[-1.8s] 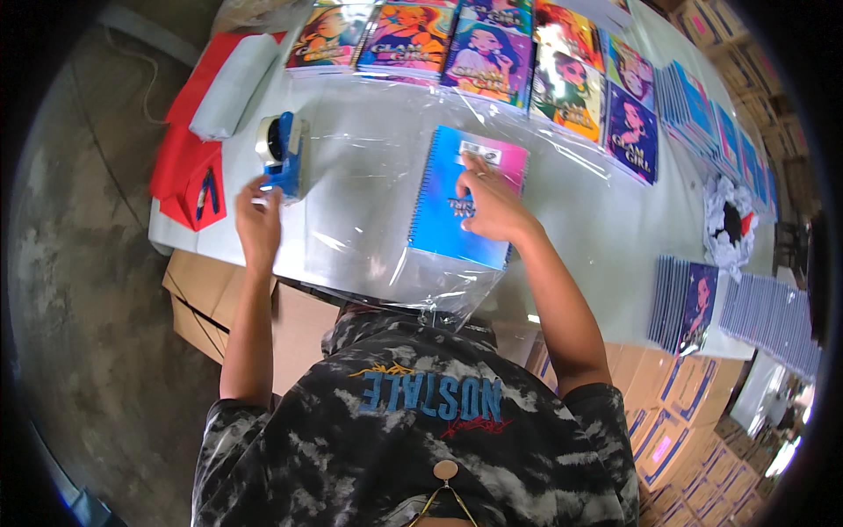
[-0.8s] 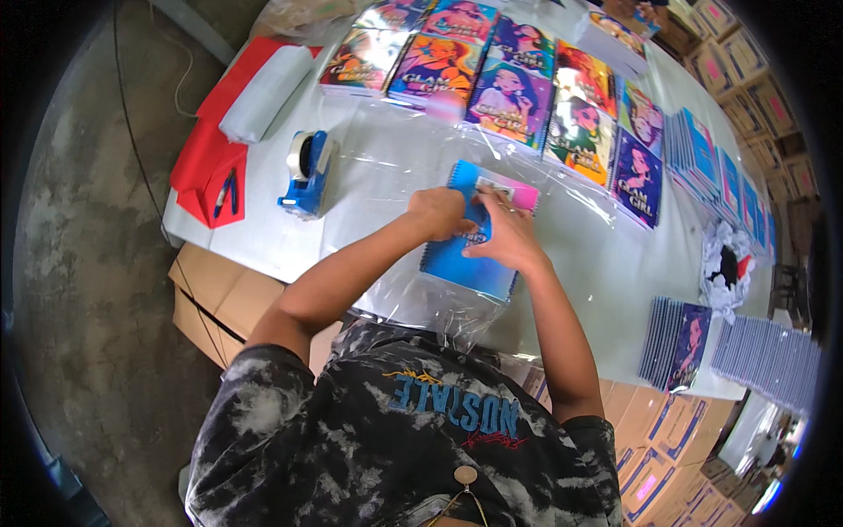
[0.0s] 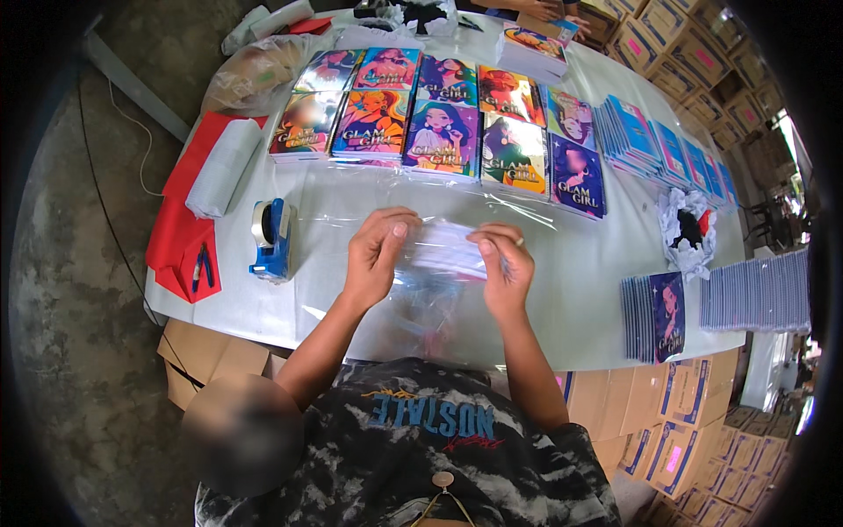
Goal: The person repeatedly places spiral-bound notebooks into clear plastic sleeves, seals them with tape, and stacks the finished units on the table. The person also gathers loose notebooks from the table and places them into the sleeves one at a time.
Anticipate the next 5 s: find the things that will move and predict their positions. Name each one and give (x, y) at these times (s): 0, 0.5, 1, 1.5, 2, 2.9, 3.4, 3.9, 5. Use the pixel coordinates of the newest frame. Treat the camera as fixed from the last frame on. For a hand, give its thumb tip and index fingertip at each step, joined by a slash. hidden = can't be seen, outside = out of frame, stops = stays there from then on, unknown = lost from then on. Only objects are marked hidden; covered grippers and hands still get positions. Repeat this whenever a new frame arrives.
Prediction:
wrapped stack of spiral notebooks: (441, 250) (451, 245) (432, 236) (434, 232) (439, 237) (434, 238) (439, 238) (421, 241) (422, 225)
left hand: (399, 227)/(408, 218) (380, 205)/(407, 213) (352, 237)/(356, 191) (442, 270)/(431, 229) (438, 195)/(442, 157) (258, 255)/(267, 264) (311, 227)/(333, 238) (435, 293)/(429, 304) (349, 140)/(342, 110)
right hand: (478, 245)/(479, 229) (533, 223)/(536, 181) (449, 262)/(502, 217) (463, 234)/(487, 208) (437, 259)/(430, 238) (441, 257)/(439, 260) (446, 258)/(445, 265) (421, 257)/(417, 210) (555, 256)/(552, 244)

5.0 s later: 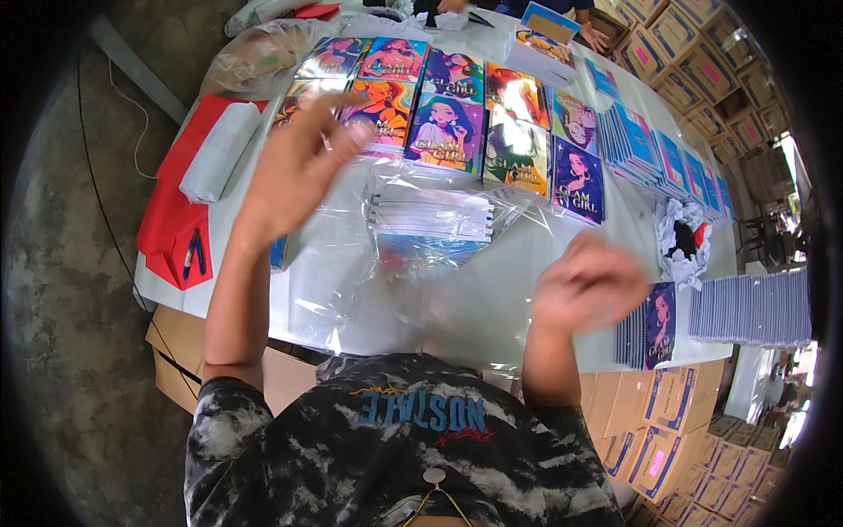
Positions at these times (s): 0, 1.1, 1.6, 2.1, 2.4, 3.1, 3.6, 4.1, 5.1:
wrapped stack of spiral notebooks: (432, 224) (436, 211) (432, 213) (428, 222) (430, 225) (427, 224) (406, 247) (686, 319) (673, 321)
dark purple spiral notebook: (577, 179) (577, 179) (577, 179) (577, 179) (577, 179) (577, 179) (577, 179) (577, 179) (627, 256)
left hand: (362, 130)/(354, 98) (429, 223)/(427, 186) (435, 160)/(429, 146) (366, 258)/(370, 256) (257, 238)/(263, 248) (429, 248)/(432, 275) (369, 281)/(352, 244) (652, 298)/(687, 287) (531, 152)/(508, 123)
right hand: (566, 265)/(563, 252) (440, 240)/(439, 219) (437, 240)/(430, 218) (444, 242)/(443, 245) (445, 244)/(446, 252) (447, 244)/(445, 246) (424, 270)/(429, 219) (682, 371)/(708, 357) (635, 277)/(628, 268)

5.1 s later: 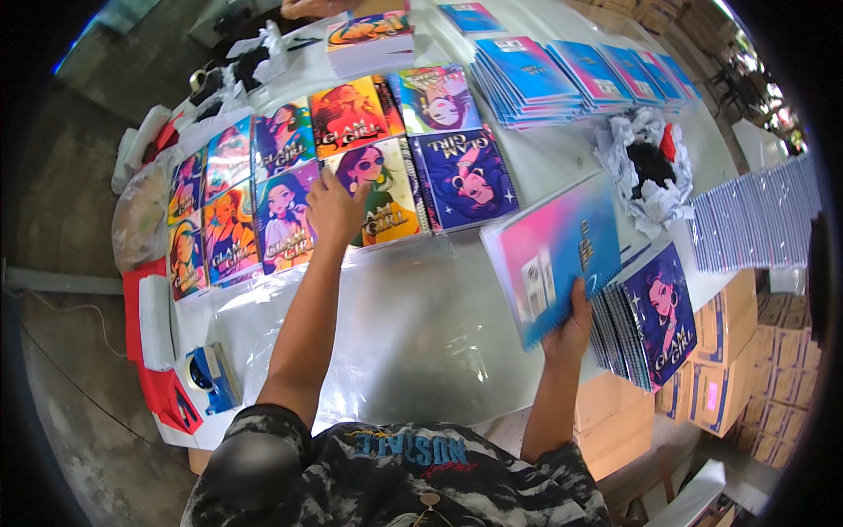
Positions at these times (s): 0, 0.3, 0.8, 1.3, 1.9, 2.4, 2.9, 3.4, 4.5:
dark purple spiral notebook: (556, 257) (507, 305) (372, 339) (381, 358) hidden hidden hidden hidden hidden
green-haired girl spiral notebook: (378, 192) (386, 184) (326, 338) (336, 349) hidden hidden hidden hidden hidden
violet spiral notebook with girl cover: (287, 217) (287, 217) (287, 217) (301, 209) (308, 353) (351, 339) hidden hidden hidden
orange spiral notebook with girl cover: (230, 235) (230, 235) (230, 235) (251, 220) (165, 252) (313, 367) (334, 361) (334, 361) hidden
teal and purple spiral notebook: (283, 137) (283, 137) (283, 137) (283, 137) (283, 137) (283, 137) (283, 137) (290, 103) (326, 355)
left hand: (384, 185)/(347, 166) (361, 175)/(332, 170) (279, 333)/(267, 330) (249, 225)/(213, 236) (151, 272)/(144, 277) (263, 373)/(261, 364) (214, 204)/(194, 197) (179, 147)/(170, 157) (274, 397)/(272, 392)
right hand: (575, 283)/(565, 269) (530, 343)/(535, 317) (372, 335)/(378, 317) (275, 232)/(312, 188) (339, 336)/(312, 323) (373, 317)/(357, 290) (310, 145)/(316, 128) (288, 115)/(294, 84) (368, 343)/(360, 337)

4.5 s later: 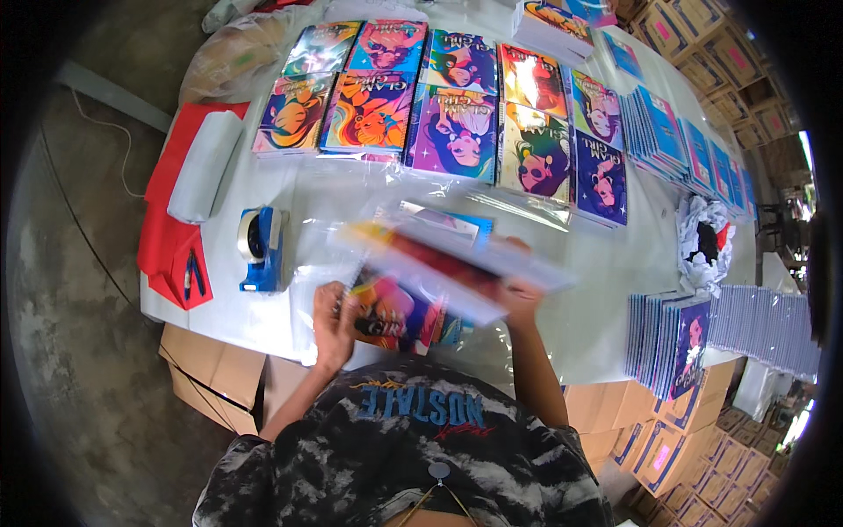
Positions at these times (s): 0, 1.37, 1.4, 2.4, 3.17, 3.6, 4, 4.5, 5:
stack of spiral notebooks with blue-pink cover: hidden hidden hidden (418, 285) (445, 363) (442, 362) (432, 360) (434, 342) (426, 280)
teal and purple spiral notebook: (448, 270) (418, 284) (418, 283) hidden hidden hidden hidden hidden hidden
left hand: (347, 298)/(343, 292) (423, 299)/(415, 294) (422, 299)/(415, 294) (387, 274)/(371, 247) (394, 342)/(372, 259) (398, 369)/(378, 280) (414, 368)/(387, 298) (401, 318)/(398, 291) (410, 290)/(398, 286)
right hand: (499, 274)/(500, 264) (611, 145)/(625, 151) (610, 142)/(625, 149) (454, 276)/(457, 264) (451, 370)/(508, 287) (444, 383)/(497, 295) (445, 374)/(488, 298) (454, 338)/(477, 295) (443, 290)/(456, 292)

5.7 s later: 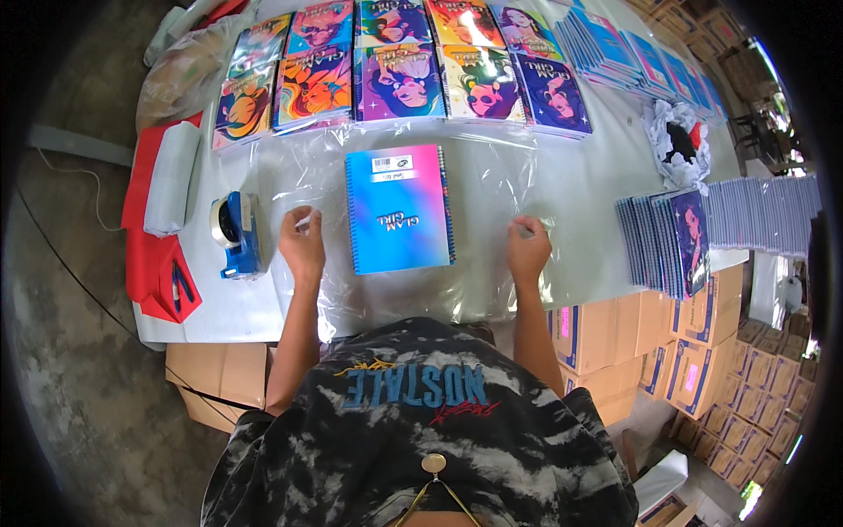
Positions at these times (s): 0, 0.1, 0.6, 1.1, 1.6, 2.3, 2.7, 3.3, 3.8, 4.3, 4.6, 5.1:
left hand: (320, 215)/(299, 208) (315, 214)/(291, 209) (333, 254)/(327, 265) (352, 238)/(346, 244) (418, 238)/(411, 236) (402, 114)/(382, 89) (389, 209)/(375, 176) (449, 359)/(470, 308) (387, 326)/(394, 318) (221, 265)/(235, 266) (212, 278)/(215, 277) (361, 217)/(338, 193)
right hand: (510, 227)/(524, 213) (520, 222)/(536, 211) (523, 216)/(521, 214) (503, 210)/(511, 221) (440, 221)/(437, 233) (400, 232)/(406, 229) (399, 233)/(403, 235) (401, 241)/(412, 249) (410, 242)/(401, 252) (409, 237)/(391, 185) (410, 238)/(393, 172) (418, 206)/(450, 143)

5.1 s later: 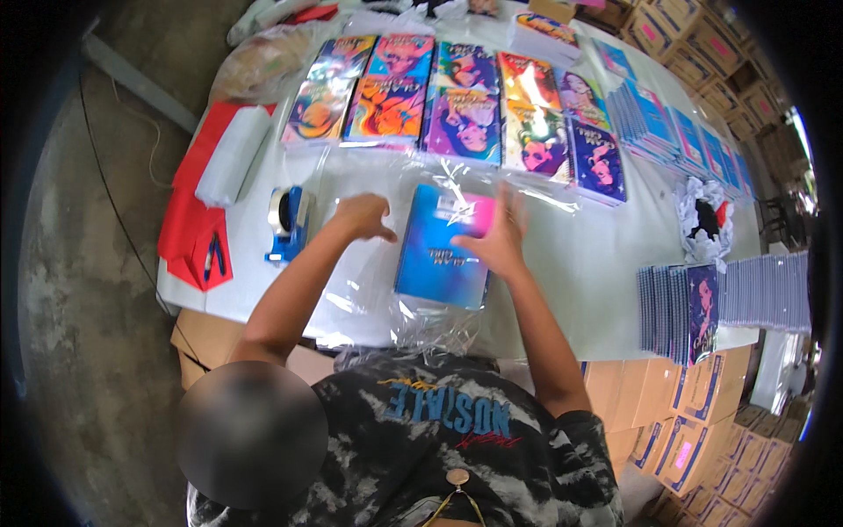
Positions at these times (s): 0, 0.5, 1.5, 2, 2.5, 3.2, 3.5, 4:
stack of spiral notebooks with blue-pink cover: (445, 246) (456, 223) (462, 227) (463, 227) (463, 222) stops
clear plastic wrapping sheet: (444, 254) (456, 232) (458, 236) (462, 230) (462, 225) (455, 234) stops
left hand: (406, 240)/(388, 215) (415, 203)/(419, 186) (414, 226)/(406, 193) (479, 264)/(458, 200) (457, 239)/(473, 217) (267, 245)/(278, 257) (253, 266)/(256, 272) (456, 250)/(452, 279)
right hand: (459, 241)/(499, 190) (496, 222)/(506, 199) (495, 217)/(528, 198) (465, 260)/(474, 223) (475, 247)/(488, 227) (478, 249)/(472, 253) (477, 249)/(471, 253) (472, 255)/(470, 229)

